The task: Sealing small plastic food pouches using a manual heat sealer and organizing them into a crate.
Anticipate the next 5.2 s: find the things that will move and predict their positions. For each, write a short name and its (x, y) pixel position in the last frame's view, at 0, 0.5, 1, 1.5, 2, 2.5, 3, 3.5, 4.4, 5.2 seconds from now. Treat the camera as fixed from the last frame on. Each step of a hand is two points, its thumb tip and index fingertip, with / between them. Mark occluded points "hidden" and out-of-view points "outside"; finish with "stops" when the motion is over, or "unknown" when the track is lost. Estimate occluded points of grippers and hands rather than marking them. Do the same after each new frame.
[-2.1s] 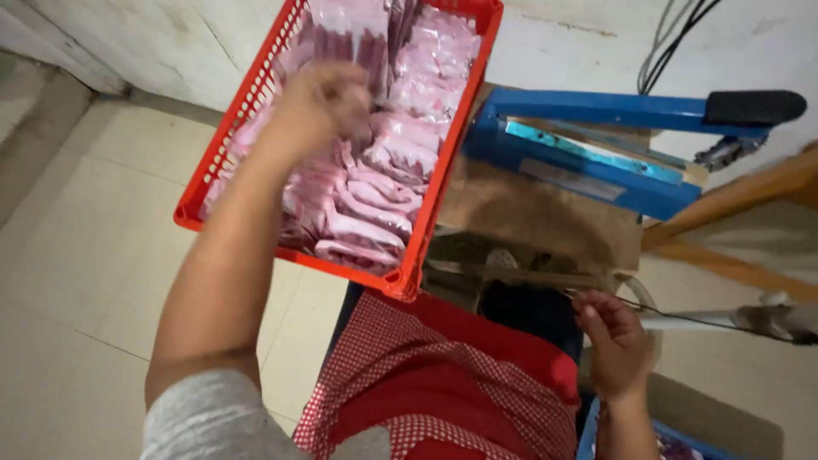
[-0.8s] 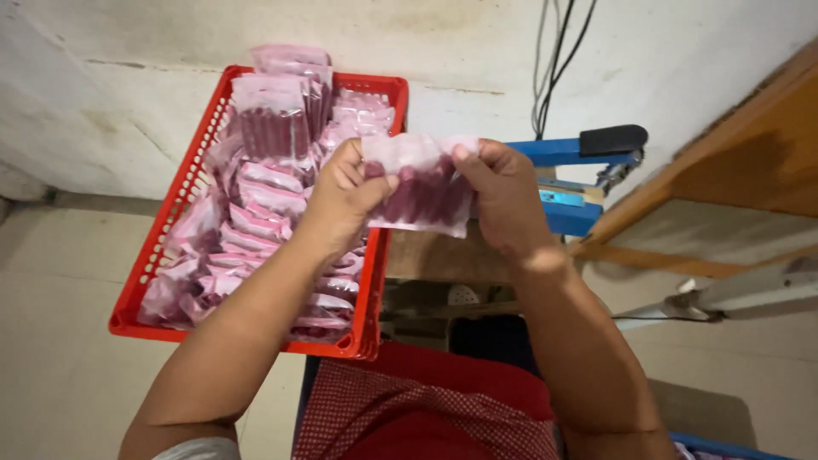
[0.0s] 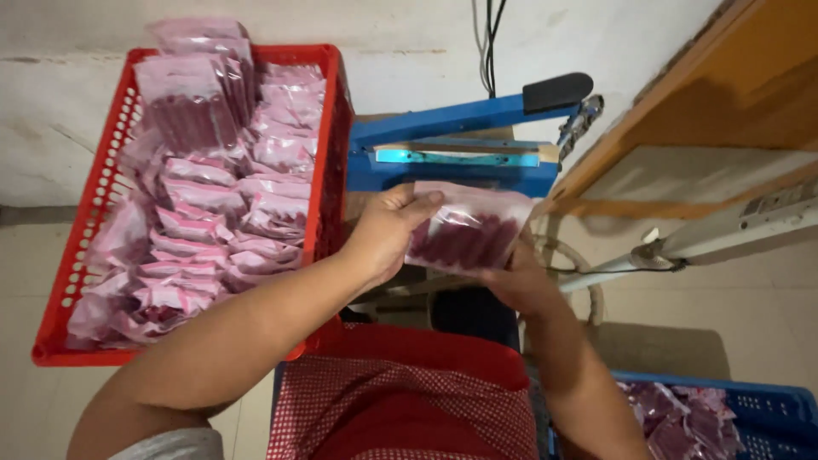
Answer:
blue heat sealer arm with black grip: (473, 115) (473, 115) (473, 115) (469, 147) (466, 148) (469, 141) (485, 118) stops
pink plastic food pouch: (467, 230) (471, 194) (469, 175) (480, 189) (485, 200) (485, 186) (468, 179) (427, 210) (443, 236) (443, 236)
pink plastic food pouch: (187, 105) (187, 105) (187, 105) (187, 105) (187, 105) (187, 105) (187, 105) (213, 108) (253, 114) (437, 186)
left hand: (440, 194)/(438, 197) (436, 153)/(438, 163) (456, 112)/(453, 117) (527, 121)/(527, 123) (510, 122)/(513, 127) (520, 114)/(522, 118) (542, 52)/(523, 68) unknown
right hand: (464, 275)/(462, 239) (468, 200)/(466, 191) (480, 183)/(470, 174) (482, 185)/(467, 181) (484, 192)/(475, 185) (482, 179)/(477, 174) (478, 179)/(471, 174) (438, 213)/(446, 199) (392, 175)/(394, 153) (480, 122)/(466, 103)

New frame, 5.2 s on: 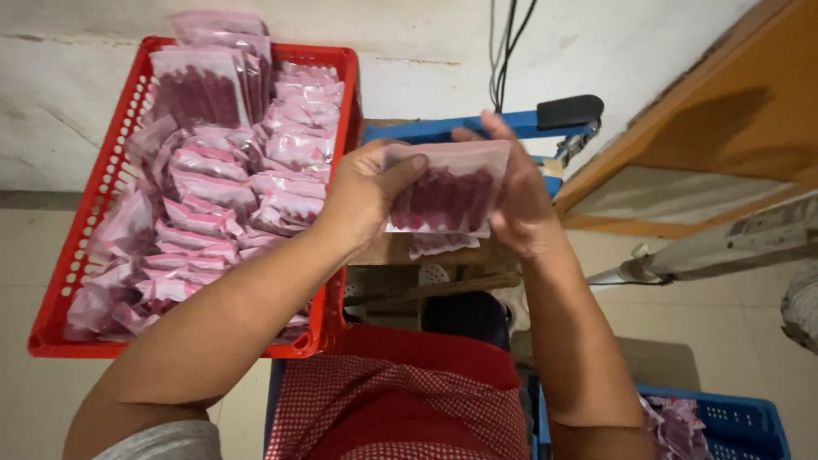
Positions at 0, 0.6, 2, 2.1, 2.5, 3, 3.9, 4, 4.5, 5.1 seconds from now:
blue heat sealer arm with black grip: (492, 126) (492, 126) (469, 159) (469, 158) (471, 154) (486, 147) (494, 128) stops
pink plastic food pouch: (445, 189) (481, 219) (481, 200) (482, 198) (482, 196) (473, 190) (420, 216) (418, 215) (430, 232) (430, 232)
pink plastic food pouch: (202, 87) (202, 87) (202, 87) (202, 87) (202, 87) (202, 87) (204, 87) (206, 86) (227, 77) (417, 174)
left hand: (431, 163)/(428, 153) (455, 175)/(453, 187) (527, 125)/(511, 128) (524, 126)/(511, 131) (523, 127)/(512, 135) (538, 106)/(516, 108) (191, 104)/(164, 88) (200, 101)/(172, 86) (221, 98)/(199, 69) (398, 160)/(394, 150)
right hand: (495, 130)/(480, 112) (487, 212)/(490, 206) (490, 185)/(481, 186) (488, 189)/(482, 190) (486, 190)/(481, 188) (487, 187)/(480, 186) (447, 214)/(454, 184) (444, 213)/(450, 187) (419, 195)/(421, 169) (445, 158)/(442, 150)

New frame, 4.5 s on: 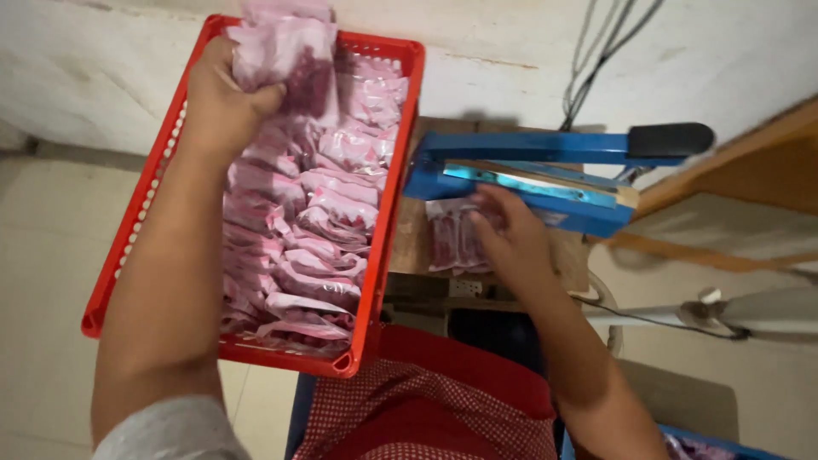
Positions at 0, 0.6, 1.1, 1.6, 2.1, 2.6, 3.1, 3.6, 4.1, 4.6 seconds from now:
blue heat sealer arm with black grip: (565, 146) (565, 146) (565, 146) (565, 146) (565, 146) (543, 175) (535, 175) (542, 175) (574, 154) (574, 154)
pink plastic food pouch: (289, 72) (478, 197) (560, 257) (534, 242) (521, 207) (527, 217) (528, 221) (528, 217) (523, 206) (473, 230)
left hand: (280, 93)/(261, 61) (462, 183)/(459, 172) (542, 214)/(543, 208) (513, 188)/(509, 193) (506, 160)/(494, 161) (612, 133)/(581, 133) (586, 145)/(572, 148) (583, 146)/(569, 150) (590, 82)/(554, 94) (245, 71)/(245, 61)
right hand: (475, 216)/(479, 187) (514, 187)/(513, 177) (576, 281)/(566, 275) (545, 247)/(546, 234) (535, 219)/(525, 211) (534, 221)/(530, 214) (535, 219)/(526, 212) (534, 217)/(527, 208) (538, 214)/(534, 208) (490, 238)/(501, 209)

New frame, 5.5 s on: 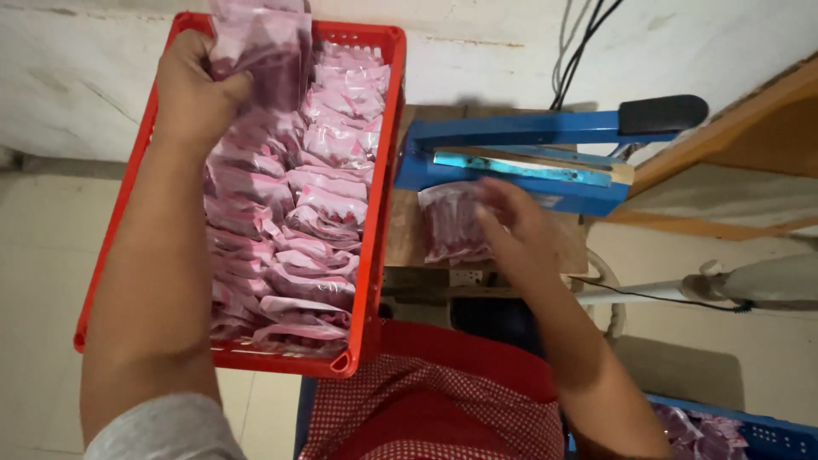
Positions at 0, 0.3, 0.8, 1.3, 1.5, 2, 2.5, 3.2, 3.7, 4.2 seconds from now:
blue heat sealer arm with black grip: (557, 128) (557, 128) (557, 128) (557, 128) (557, 128) (557, 128) (529, 152) (529, 151) (568, 122) (566, 130)
pink plastic food pouch: (262, 57) (392, 128) (518, 200) (540, 219) (533, 193) (521, 188) (529, 201) (526, 200) (522, 187) (509, 199)
left hand: (245, 78)/(223, 71) (368, 137)/(354, 109) (485, 165)/(483, 166) (509, 178)/(512, 186) (502, 178)/(502, 183) (571, 76)/(551, 88) (568, 117)/(561, 129) (566, 119)/(554, 130) (579, 72)/(561, 80) unknown
right hand: (480, 210)/(483, 181) (448, 138)/(442, 122) (551, 191)/(560, 160) (547, 225)/(544, 208) (544, 197)/(536, 185) (536, 199)/(526, 191) (542, 198)/(522, 187) (535, 199)/(518, 189) (534, 195)/(525, 187) (521, 200)/(517, 193)

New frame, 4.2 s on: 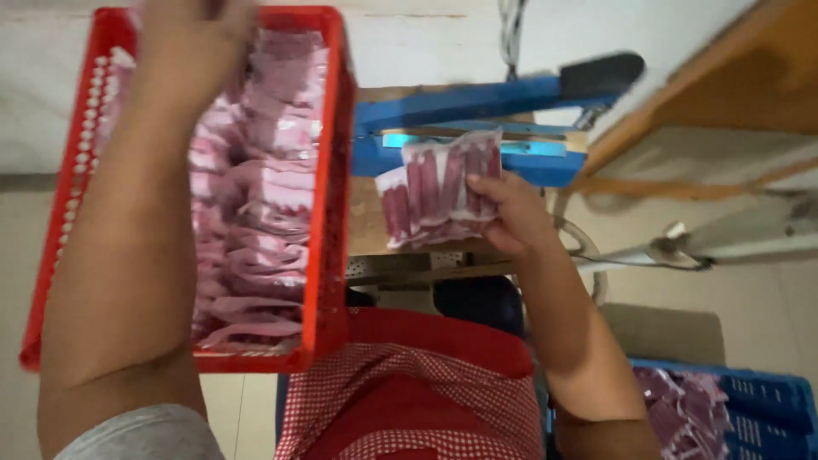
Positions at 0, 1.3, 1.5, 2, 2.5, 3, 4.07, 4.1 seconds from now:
pink plastic food pouch: (452, 179) (425, 212) stops
pink plastic food pouch: hidden (304, 98) (375, 146) (450, 197) (524, 234) (518, 228) (481, 166) (480, 165)
right hand: (465, 179)/(462, 172) (393, 109)/(394, 94) (424, 106)/(420, 108) (504, 126)/(500, 144) (660, 240)/(549, 148) (526, 234)/(520, 214) (491, 169)/(473, 164) (492, 169)/(474, 164)

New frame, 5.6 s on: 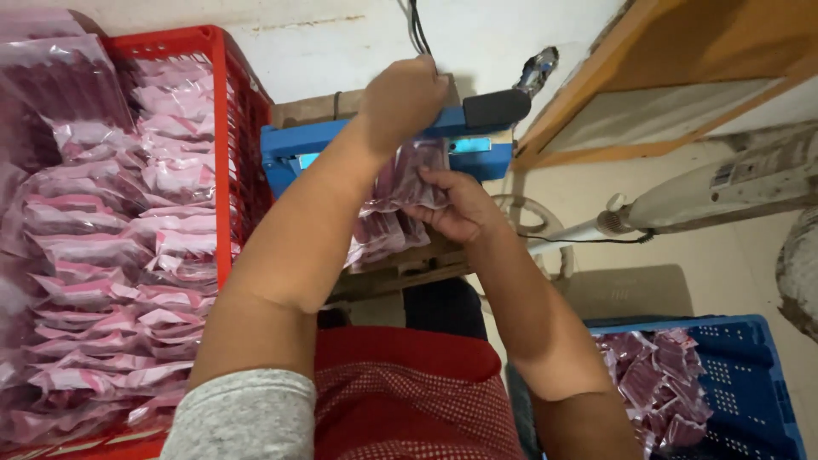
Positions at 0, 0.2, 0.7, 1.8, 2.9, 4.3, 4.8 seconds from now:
blue heat sealer arm with black grip: (403, 126) (419, 105) (376, 113) stops
pink plastic food pouch: (380, 235) (380, 235) (380, 235) (361, 261) hidden hidden hidden
pink plastic food pouch: (412, 175) (407, 170) (400, 162) (418, 238) hidden hidden hidden
pink plastic food pouch: (64, 87) (64, 87) (64, 87) (64, 87) (64, 87) (144, 94) (376, 266)
left hand: (435, 77)/(423, 82) (438, 42)/(419, 53) (332, 211)/(290, 195) (370, 240)/(353, 228) (364, 200)/(349, 106) (55, 43)/(60, 80) (368, 229)/(353, 230)
right hand: (420, 173)/(413, 170) (420, 171)/(413, 167) (409, 159)/(411, 165) (426, 241)/(432, 218) (562, 359)/(565, 350) (420, 261)/(418, 242) (388, 270)/(399, 242)

